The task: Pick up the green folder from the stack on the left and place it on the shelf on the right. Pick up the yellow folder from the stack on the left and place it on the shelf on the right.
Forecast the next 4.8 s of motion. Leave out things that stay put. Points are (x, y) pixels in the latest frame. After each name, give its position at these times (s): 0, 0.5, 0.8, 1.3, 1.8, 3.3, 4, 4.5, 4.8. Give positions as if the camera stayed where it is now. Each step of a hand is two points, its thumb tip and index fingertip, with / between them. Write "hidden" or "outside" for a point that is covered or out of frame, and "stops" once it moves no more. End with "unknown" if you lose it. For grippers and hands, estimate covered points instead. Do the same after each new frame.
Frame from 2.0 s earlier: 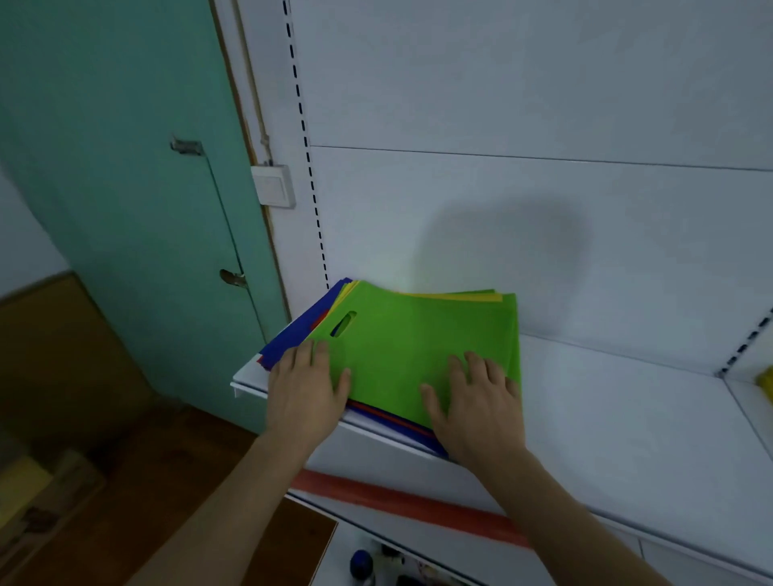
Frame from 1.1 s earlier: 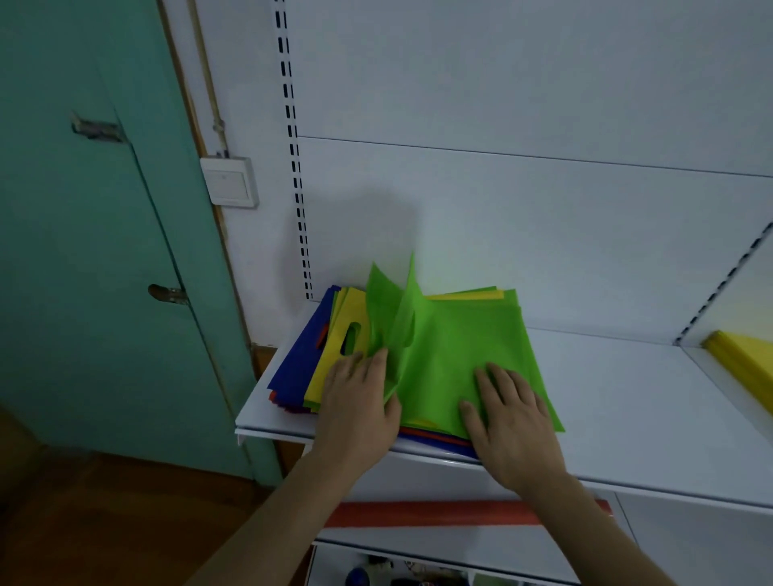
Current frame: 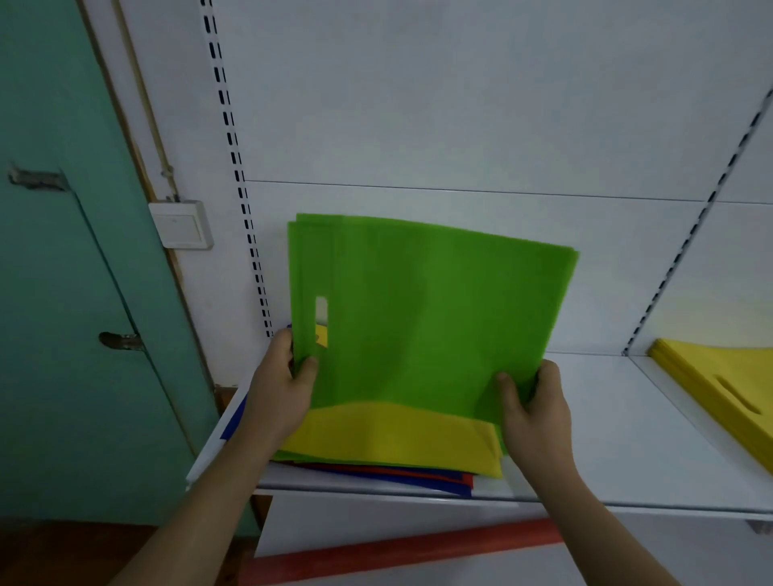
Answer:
green folder bags with handle cutout: (423, 320) (456, 334) (535, 376) outside outside outside outside outside outside
left hand: (314, 358)/(318, 342) (351, 347)/(359, 355) (424, 368)/(426, 359) (678, 430)/(686, 406) outside outside outside outside outside
right hand: (504, 379)/(517, 385) (554, 399)/(574, 374) (662, 466)/(662, 439) outside outside outside outside outside outside

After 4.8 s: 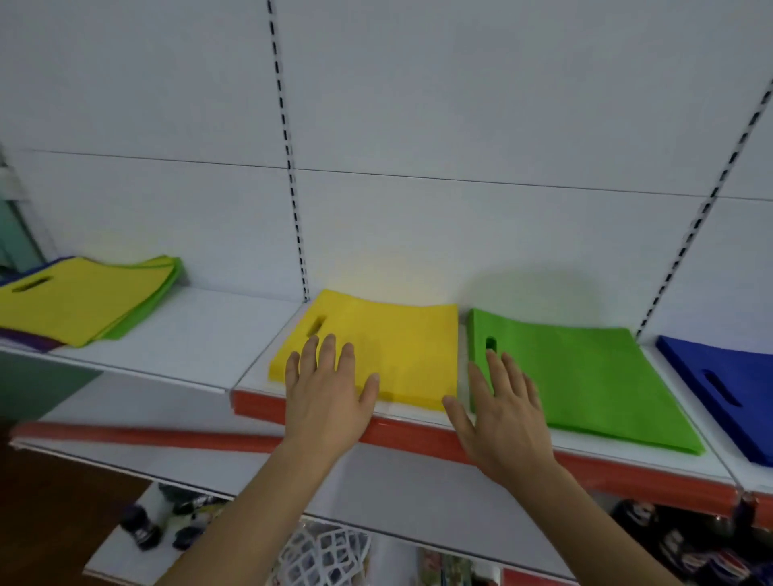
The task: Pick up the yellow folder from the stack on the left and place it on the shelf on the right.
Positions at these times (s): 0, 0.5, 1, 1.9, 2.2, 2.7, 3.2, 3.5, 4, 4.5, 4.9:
yellow folder bags with handle cutout: (79, 297) (79, 297) (79, 297) (79, 297) (79, 297) (111, 307) (103, 307) (102, 308) (90, 258) (80, 251) (84, 266)
left hand: (372, 378)/(343, 355) (112, 418)/(94, 386) outside (10, 315)/(5, 296) (19, 315)/(12, 295) (20, 323)/(31, 299) (17, 289)/(23, 290) (13, 292)/(24, 270) (3, 271)/outside (0, 259)/(15, 267) (26, 260)/(41, 259)
right hand: (448, 398)/(472, 371) (194, 420)/(244, 380) (84, 366)/(136, 344) (61, 325)/(116, 316) (56, 329)/(115, 314) (61, 332)/(116, 320) (113, 326)/(146, 329) (128, 326)/(160, 315) (114, 288)/(120, 296) (115, 292)/(114, 293) (121, 313)/(127, 285)

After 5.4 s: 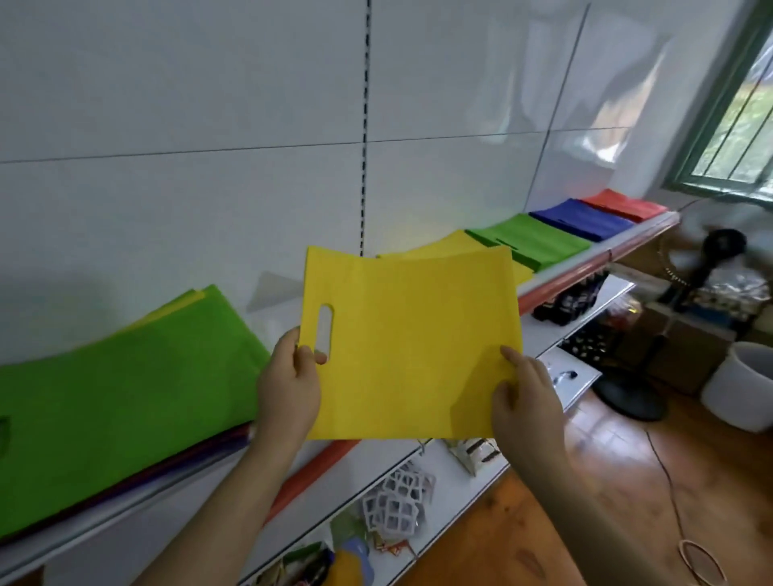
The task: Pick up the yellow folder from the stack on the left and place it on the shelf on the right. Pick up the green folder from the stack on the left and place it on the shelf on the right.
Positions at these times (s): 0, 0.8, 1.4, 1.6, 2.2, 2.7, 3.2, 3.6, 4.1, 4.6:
yellow folder bags with handle cutout: (411, 346) (582, 265) (512, 228) (501, 241) (482, 260) (362, 270) stops
left hand: (301, 350)/(314, 346) (437, 304)/(439, 291) (423, 281)/(411, 274) (426, 286)/(407, 280) (436, 293)/(411, 293) (443, 285)/(413, 281) (429, 317)/(387, 315) (363, 424)/(301, 424) (180, 503)/(103, 510) (66, 476)/outside
right hand: (508, 389)/(504, 354) (581, 321)/(574, 298) (527, 271)/(517, 255) (508, 272)/(501, 258) (491, 277)/(491, 271) (491, 274)/(487, 268) (473, 297)/(459, 284) (424, 378)/(401, 346) (278, 421)/(281, 384) (198, 409)/(220, 389)

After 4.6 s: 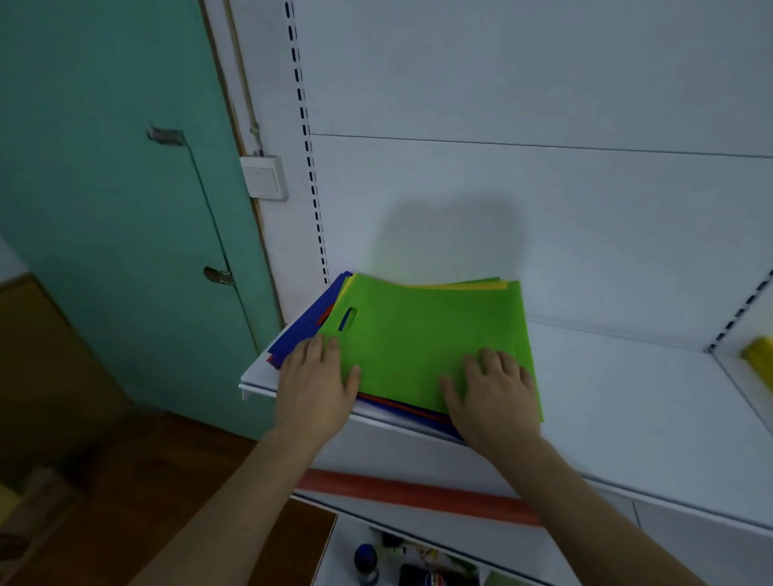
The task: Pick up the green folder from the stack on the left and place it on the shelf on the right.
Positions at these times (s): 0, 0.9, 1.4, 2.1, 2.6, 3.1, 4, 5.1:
green folder bags with handle cutout: (425, 342) (441, 339) (424, 343) (456, 274) (476, 292) (655, 401) outside outside
left hand: (358, 367)/(332, 344) (407, 366)/(398, 333) (354, 316)/(338, 309) (352, 294)/(352, 276) (373, 294)/(379, 297) (510, 349)/(522, 346) outside outside
right hand: (446, 381)/(470, 376) (447, 387)/(475, 373) (489, 382)/(522, 361) (543, 345)/(560, 334) (571, 361)/(603, 334) outside unknown

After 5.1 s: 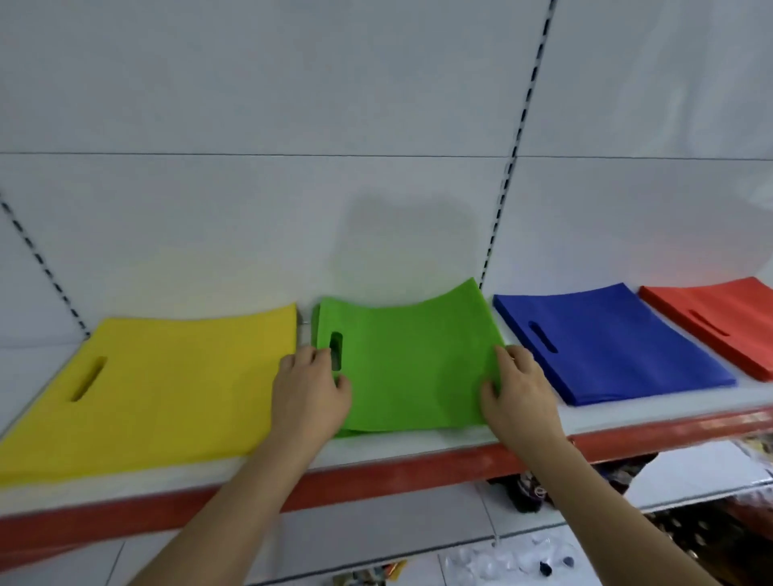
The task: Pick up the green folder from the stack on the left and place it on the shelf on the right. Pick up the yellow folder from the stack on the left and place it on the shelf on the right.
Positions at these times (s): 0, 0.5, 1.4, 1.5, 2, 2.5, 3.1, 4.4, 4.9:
left hand: (339, 382)/(325, 365) (340, 379)/(325, 378) (285, 409)/(254, 383) (254, 422)/(221, 395) outside outside outside outside outside
right hand: (493, 392)/(500, 363) (463, 380)/(490, 367) (390, 407)/(412, 369) (362, 418)/(386, 375) outside/(55, 486) outside outside outside outside

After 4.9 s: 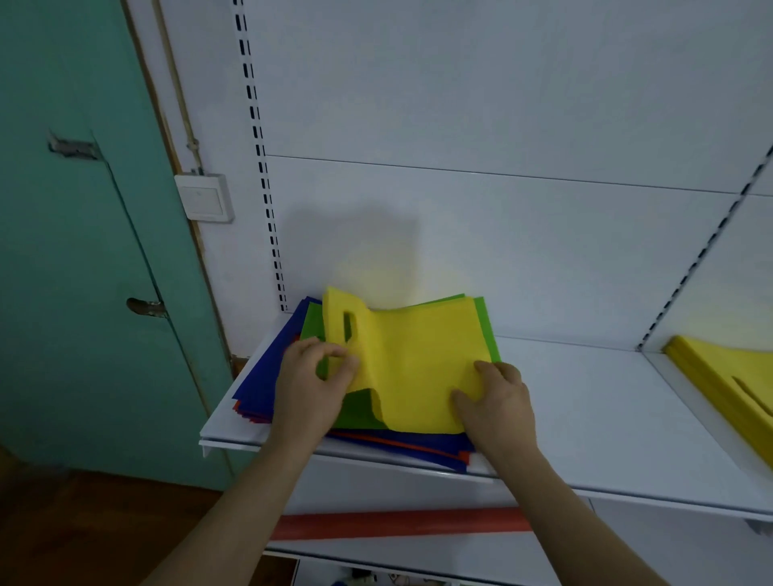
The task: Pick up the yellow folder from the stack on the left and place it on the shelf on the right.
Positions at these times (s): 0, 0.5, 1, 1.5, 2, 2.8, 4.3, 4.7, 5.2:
yellow folder bags with handle cutout: (413, 362) (415, 363) (427, 322) (430, 312) (525, 355) outside outside outside outside
left hand: (357, 361)/(348, 355) (338, 362)/(322, 340) (331, 345)/(326, 304) (331, 335)/(345, 335) (407, 338)/(415, 332) outside (746, 422)/(705, 402) (757, 416)/(705, 388) (767, 451)/(695, 414)
right hand: (456, 399)/(479, 371) (497, 377)/(504, 360) (528, 353)/(523, 344) (523, 362)/(522, 360) (655, 441)/(687, 402) outside outside outside outside

